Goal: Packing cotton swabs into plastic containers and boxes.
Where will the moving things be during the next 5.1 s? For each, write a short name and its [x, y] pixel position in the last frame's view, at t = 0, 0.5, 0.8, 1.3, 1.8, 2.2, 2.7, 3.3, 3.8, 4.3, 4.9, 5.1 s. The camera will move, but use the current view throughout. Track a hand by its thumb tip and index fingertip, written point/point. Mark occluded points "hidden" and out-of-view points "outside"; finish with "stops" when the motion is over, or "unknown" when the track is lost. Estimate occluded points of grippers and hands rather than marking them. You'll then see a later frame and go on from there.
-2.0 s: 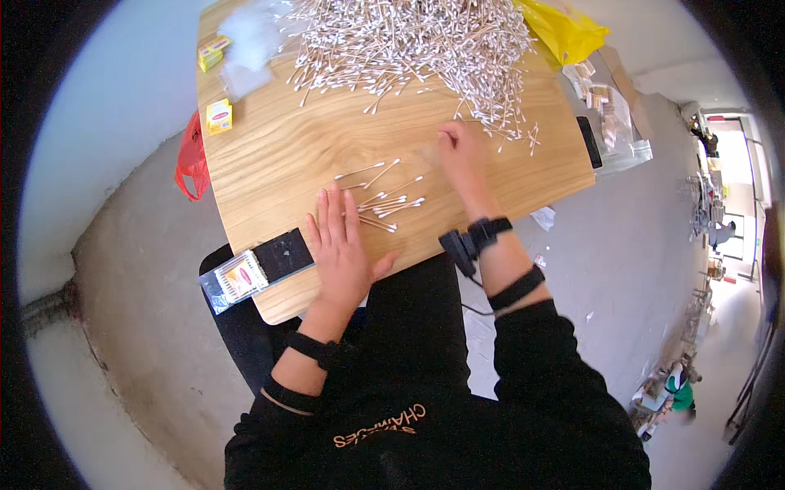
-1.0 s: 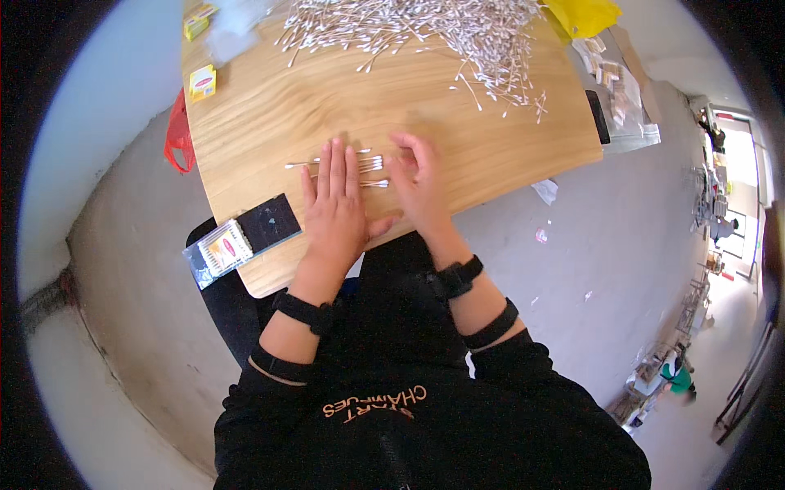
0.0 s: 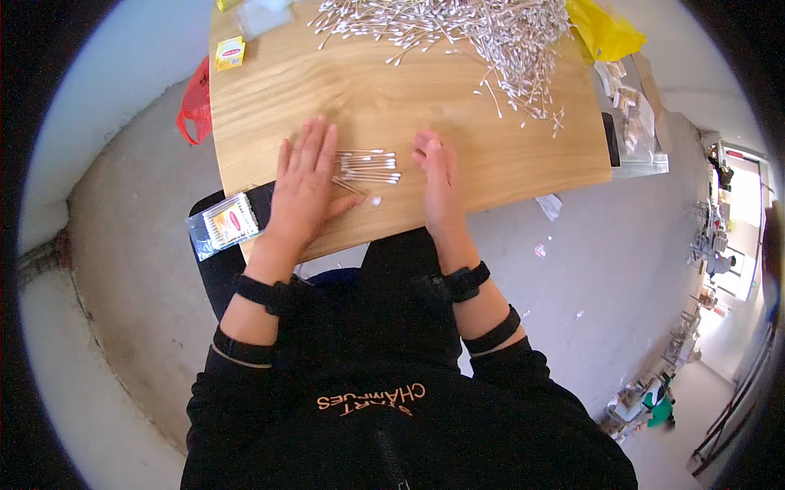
small bunch of cotton swabs: [363, 168] [361, 170] [362, 170] [364, 167] [354, 173] [320, 185] [300, 193] [285, 196] [281, 199] [261, 207] hidden hidden
clear swab packet with yellow label: [224, 225] [224, 225] [224, 225] [224, 225] [224, 225] [224, 225] [224, 225] [238, 220] [241, 218] [234, 220] [224, 227] [230, 222]
left hand: [356, 198]/[336, 126] [371, 198]/[342, 136] [382, 213]/[343, 140] [385, 207]/[347, 134] [378, 222]/[336, 153] unknown
right hand: [430, 143]/[421, 135] [381, 143]/[372, 123] [406, 137]/[386, 117] [376, 147]/[381, 138] [383, 140]/[363, 122] [341, 152]/[325, 138] [312, 154]/[310, 123] [299, 156]/[286, 134] [298, 159]/[278, 137] [267, 171]/[253, 149] [271, 175]/[272, 156] unknown

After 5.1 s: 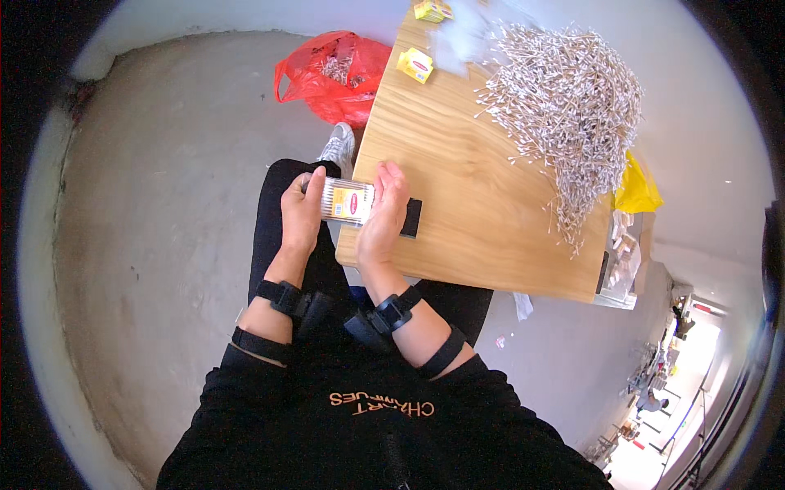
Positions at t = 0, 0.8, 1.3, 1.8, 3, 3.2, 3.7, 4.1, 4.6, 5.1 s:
larger bunch of cotton swabs: hidden hidden [488, 158] [481, 200] [482, 205] [488, 205] [482, 213] [482, 215] [477, 215] [480, 220]
left hand: [320, 170]/[325, 189] [321, 172]/[284, 141] [467, 196]/[475, 143] [471, 221]/[473, 177] [460, 215]/[476, 189] [461, 214]/[476, 190] [476, 228]/[487, 188] [474, 232]/[484, 188] [468, 237]/[474, 193] [473, 244]/[482, 190]

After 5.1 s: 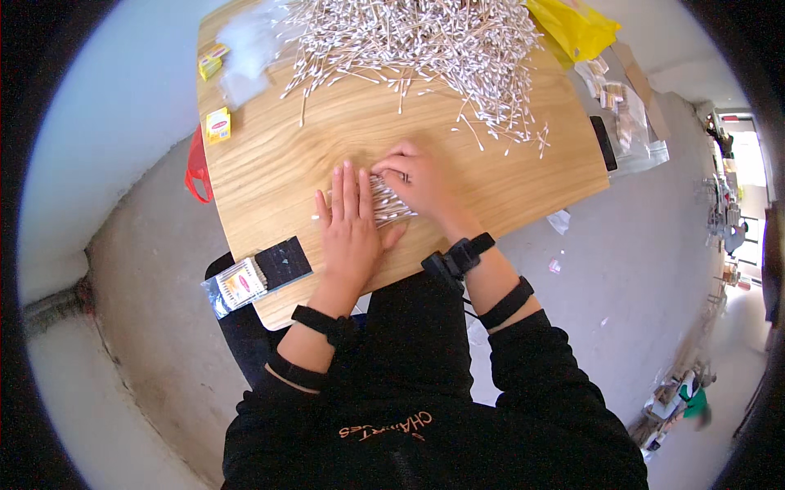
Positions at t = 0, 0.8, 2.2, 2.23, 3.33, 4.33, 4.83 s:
left hand: [400, 225]/[361, 171] [407, 238]/[372, 177] [406, 238]/[361, 177] [405, 239]/[361, 178] [406, 255]/[366, 199] [402, 255]/[361, 190] [403, 255]/[355, 190]
right hand: [384, 173]/[376, 171] [437, 184]/[438, 175] [414, 161]/[409, 150] [412, 163]/[407, 152] outside [402, 193]/[403, 188] [427, 183]/[426, 185]

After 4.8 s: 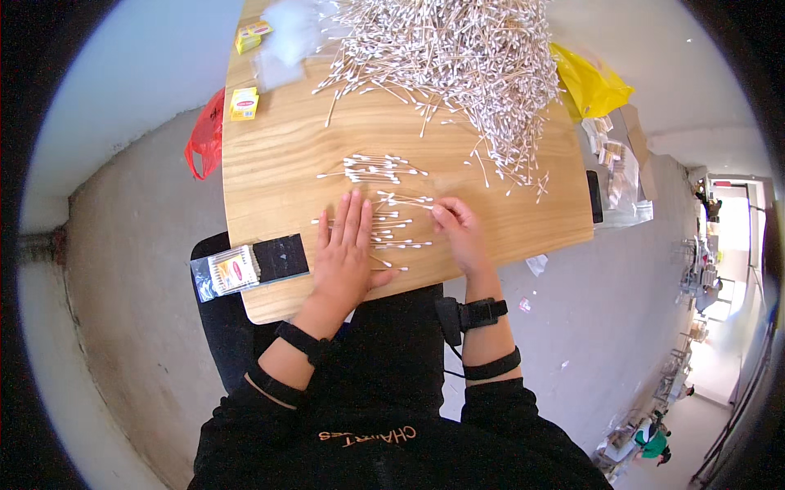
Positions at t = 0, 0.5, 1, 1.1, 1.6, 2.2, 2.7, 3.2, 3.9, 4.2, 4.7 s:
right hand: [432, 208]/[430, 210] [489, 199]/[485, 191] [411, 192]/[416, 187] [407, 191]/[411, 185] [441, 202]/[427, 186] [471, 208]/[443, 195] [439, 198]/[420, 176] [413, 194]/[399, 172] [381, 233]/[389, 208] [384, 232]/[390, 218] [391, 215]/[395, 206]

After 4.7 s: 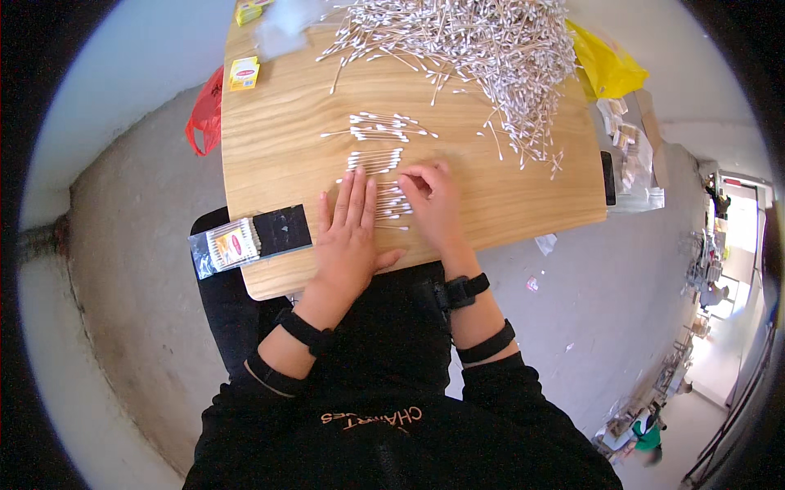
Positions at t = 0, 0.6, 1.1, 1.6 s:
left hand: [399, 254]/[371, 178] [398, 257]/[374, 185] [385, 234]/[350, 168] [390, 250]/[344, 173]
right hand: [398, 186]/[402, 177] [423, 186]/[426, 168] [447, 179]/[430, 156] [414, 160]/[410, 139]

